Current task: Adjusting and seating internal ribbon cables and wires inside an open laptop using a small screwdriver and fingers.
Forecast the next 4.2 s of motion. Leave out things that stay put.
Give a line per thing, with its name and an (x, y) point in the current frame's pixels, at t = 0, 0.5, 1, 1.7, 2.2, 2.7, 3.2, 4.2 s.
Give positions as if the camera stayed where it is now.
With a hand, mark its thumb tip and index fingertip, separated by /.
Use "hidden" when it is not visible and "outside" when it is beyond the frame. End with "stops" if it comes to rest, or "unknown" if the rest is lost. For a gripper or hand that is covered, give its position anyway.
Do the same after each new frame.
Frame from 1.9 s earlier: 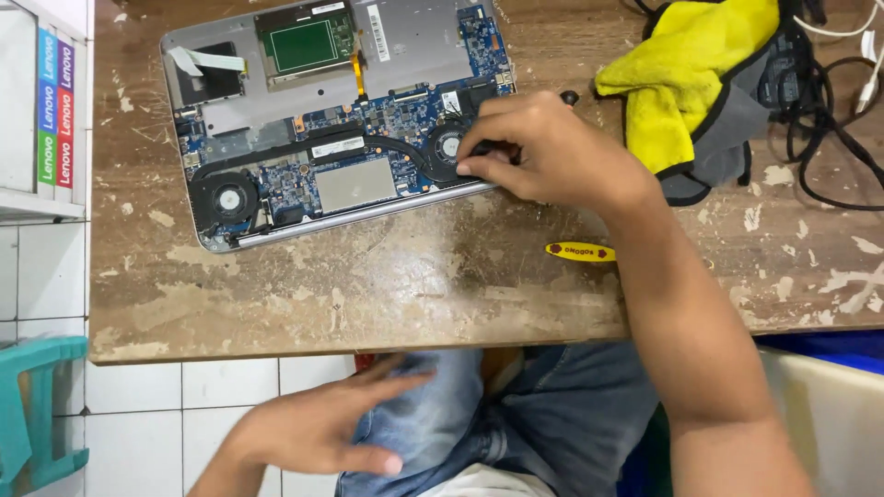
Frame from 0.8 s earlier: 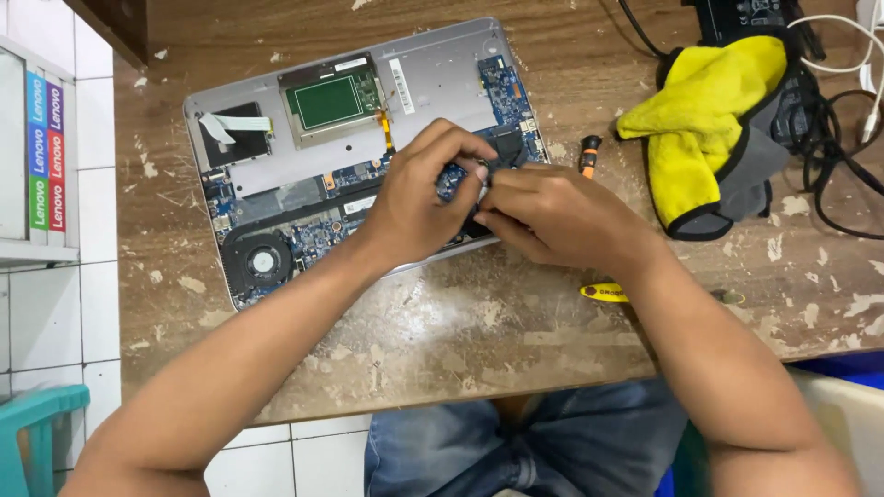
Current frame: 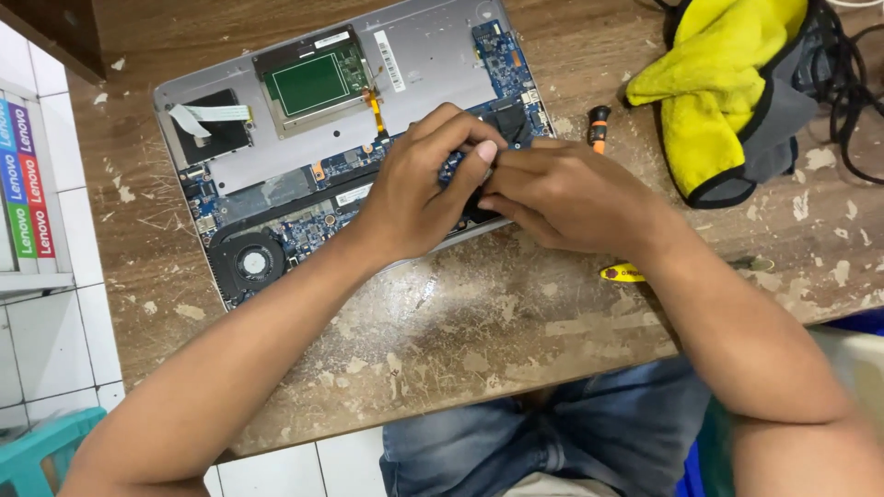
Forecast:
open silver laptop: (359, 149) (359, 149) (359, 149) (359, 149) (359, 149) (365, 152) (384, 196) (381, 182)
thin black internal wire: hidden hidden (516, 152) (514, 149) (511, 144) (528, 137) (549, 202) (508, 216)
left hand: (487, 144)/(504, 146) (476, 144)/(510, 152) (474, 142)/(513, 153) (466, 138)/(506, 136) (466, 159)/(476, 122) (475, 188)/(455, 98) (474, 216)/(494, 161) (484, 194)/(491, 173)
right hand: (487, 198)/(492, 201) (496, 204)/(497, 207) (521, 195)/(523, 203) (515, 184)/(521, 196) (508, 179)/(521, 195) (533, 147)/(528, 125) (570, 194)/(555, 194) (511, 217)/(513, 215)

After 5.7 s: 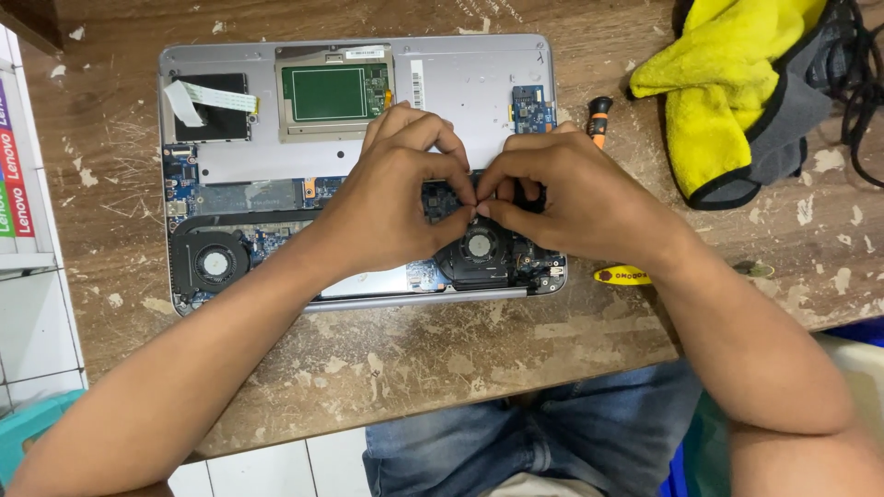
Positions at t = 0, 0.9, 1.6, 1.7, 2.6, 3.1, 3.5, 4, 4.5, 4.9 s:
left hand: (480, 218)/(472, 209) (481, 216)/(475, 208) (481, 218)/(479, 211) (480, 218)/(478, 211) (484, 232)/(476, 200) (481, 225)/(461, 225) (478, 224)/(473, 193) (478, 226)/(474, 208) (471, 213)/(494, 134) (469, 216)/(493, 119)
right hand: (484, 213)/(476, 206) (494, 216)/(489, 215) (497, 211)/(491, 218) stops

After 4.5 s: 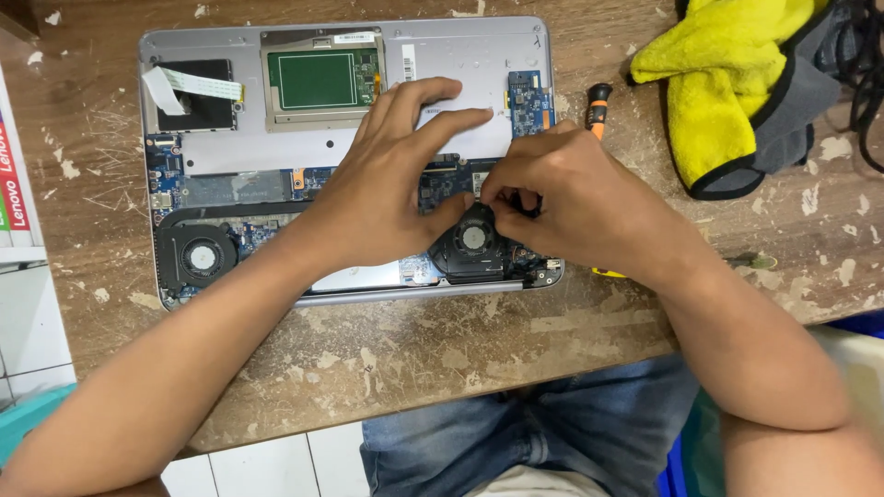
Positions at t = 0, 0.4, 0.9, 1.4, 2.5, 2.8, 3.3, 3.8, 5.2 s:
left hand: (466, 204)/(488, 122) (464, 207)/(488, 106) (466, 202)/(487, 101) (468, 201)/(494, 96) (463, 203)/(487, 98) (471, 202)/(486, 97) (473, 202)/(493, 90) (468, 208)/(486, 85) (460, 208)/(480, 94)

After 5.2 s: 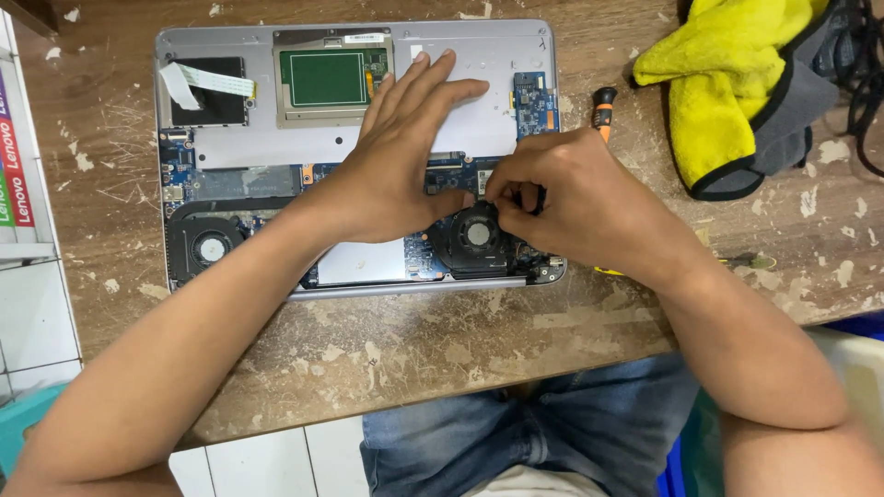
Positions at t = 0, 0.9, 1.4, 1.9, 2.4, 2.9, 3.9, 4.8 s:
thin black internal wire: (486, 199) (489, 199) (490, 197) (496, 196) (502, 184) (514, 157) (496, 197) (492, 195)
left hand: (465, 206)/(486, 94) (460, 224)/(473, 211) (449, 214)/(478, 198) (430, 223)/(473, 203) (445, 202)/(472, 188) (447, 204)/(481, 188) (469, 197)/(466, 196) (470, 197)/(465, 196)
right hand: (500, 205)/(489, 206) (506, 203)/(492, 207) (506, 205)/(499, 202) (508, 204)/(495, 188) (518, 192)/(497, 183) (529, 168)/(516, 153) (501, 200)/(495, 192) (506, 198)/(491, 196)

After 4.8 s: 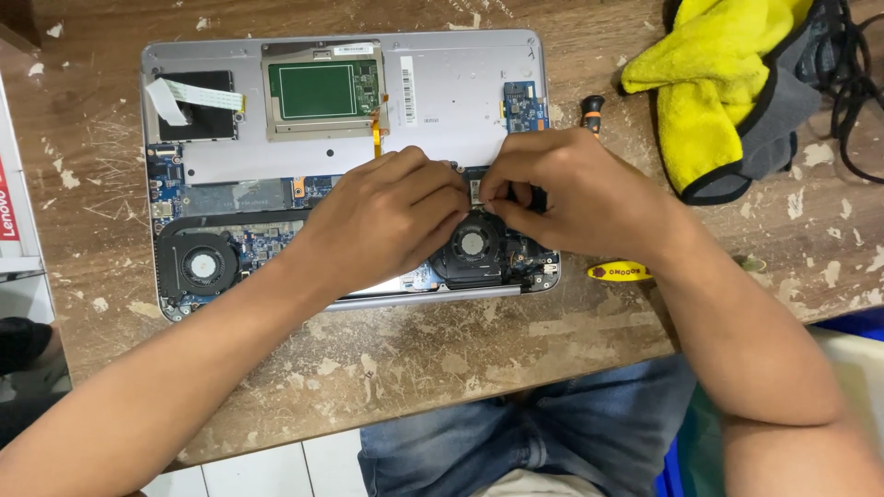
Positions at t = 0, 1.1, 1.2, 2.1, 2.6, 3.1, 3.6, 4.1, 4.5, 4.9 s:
left hand: (463, 207)/(458, 206) (473, 244)/(489, 227) (475, 246)/(494, 226) (476, 236)/(492, 225) (480, 237)/(498, 223) (465, 225)/(469, 220) (458, 232)/(488, 215) (458, 226)/(489, 214) (460, 224)/(485, 213) (472, 223)/(476, 203)
right hand: (499, 207)/(484, 205) (492, 207)/(482, 201) (488, 207)/(481, 202) (480, 202)/(473, 200) (498, 197)/(488, 194) (494, 200)/(487, 193) (499, 199)/(490, 195) (502, 211)/(498, 200) (507, 214)/(498, 209) (497, 216)/(495, 211)

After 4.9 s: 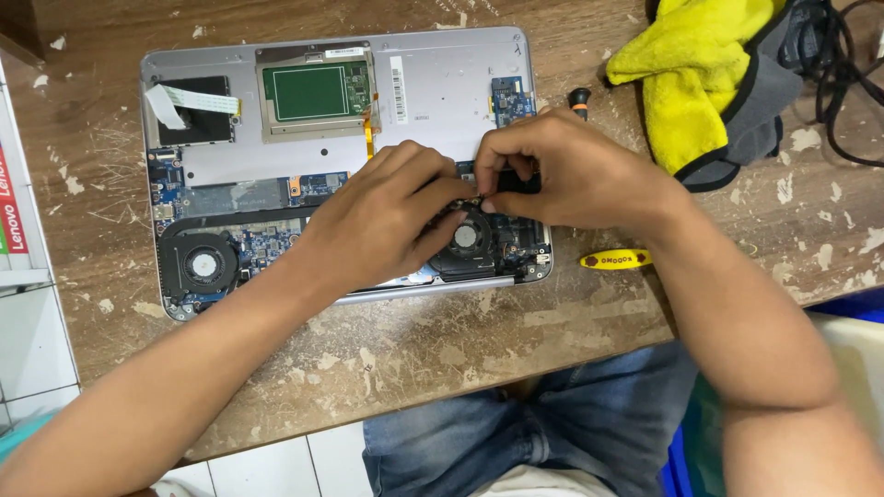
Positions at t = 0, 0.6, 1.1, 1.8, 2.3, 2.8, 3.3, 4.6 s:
left hand: (465, 216)/(469, 197) (460, 201)/(468, 187) (466, 219)/(456, 205) (465, 206)/(448, 199) (457, 189)/(444, 200) (429, 196)/(444, 206) (409, 203)/(444, 209) (474, 208)/(472, 190)
right hand: (490, 209)/(488, 204) (487, 210)/(492, 202) (487, 209)/(494, 201) (486, 209)/(494, 200) (487, 209)/(494, 198) (486, 204)/(490, 202) (489, 208)/(494, 203) (472, 202)/(467, 201)

